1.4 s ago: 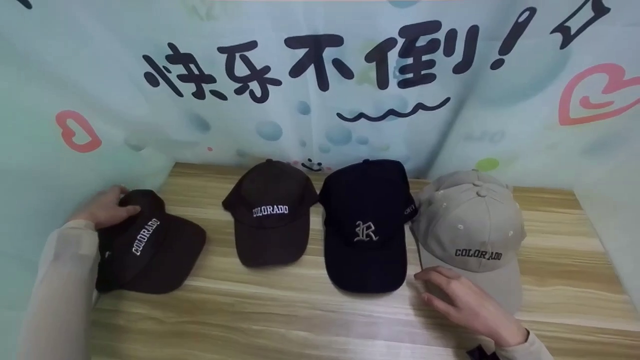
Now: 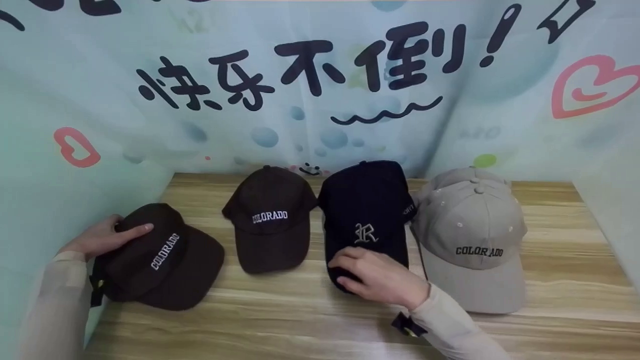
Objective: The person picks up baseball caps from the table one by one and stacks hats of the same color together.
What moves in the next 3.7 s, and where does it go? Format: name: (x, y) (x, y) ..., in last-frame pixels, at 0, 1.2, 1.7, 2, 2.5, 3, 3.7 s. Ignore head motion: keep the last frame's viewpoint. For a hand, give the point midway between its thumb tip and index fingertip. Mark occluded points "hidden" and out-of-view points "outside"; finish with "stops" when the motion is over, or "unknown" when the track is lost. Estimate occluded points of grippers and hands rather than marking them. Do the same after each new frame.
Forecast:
dark brown COLORADO cap: (160, 256) (167, 240) (168, 228) (181, 234) (219, 242) (271, 227) (272, 225)
left hand: (135, 218) (152, 193) (169, 178) (184, 180) (228, 182) (271, 176) (277, 185)
right hand: (333, 265) (277, 255) (297, 257) (319, 256) (364, 260) (389, 264) (383, 270)

